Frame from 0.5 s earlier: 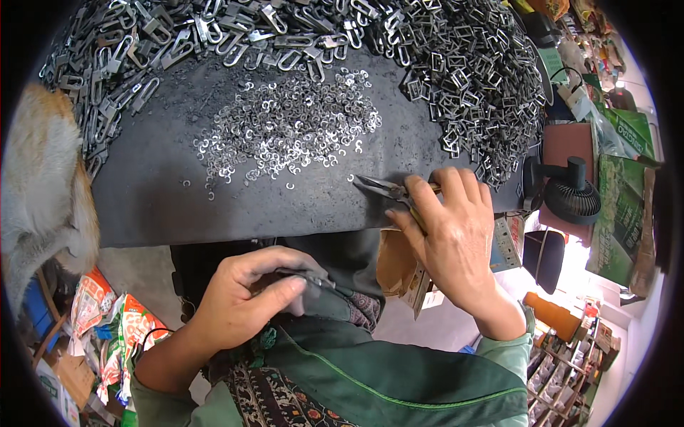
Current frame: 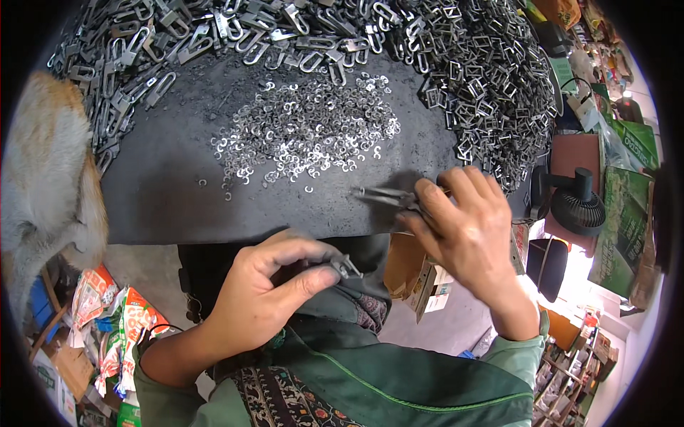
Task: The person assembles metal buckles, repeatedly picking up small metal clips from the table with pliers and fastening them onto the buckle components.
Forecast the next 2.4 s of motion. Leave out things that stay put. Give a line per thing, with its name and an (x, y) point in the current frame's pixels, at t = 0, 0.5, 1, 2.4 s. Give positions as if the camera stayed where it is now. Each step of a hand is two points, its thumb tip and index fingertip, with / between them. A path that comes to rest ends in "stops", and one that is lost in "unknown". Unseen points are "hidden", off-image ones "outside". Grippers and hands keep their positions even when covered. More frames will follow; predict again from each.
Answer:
needle-nose pliers: (408, 200) (404, 247) (414, 273) (413, 261)
metal buckle assembly: (342, 266) (346, 261) (366, 280) (361, 264)
left hand: (332, 277)/(338, 262) (339, 268)/(345, 257) (359, 281)/(361, 272) (351, 273)/(357, 255)
right hand: (416, 221)/(425, 191) (414, 263)/(418, 224) (411, 286)/(426, 257) (418, 274)/(436, 250)

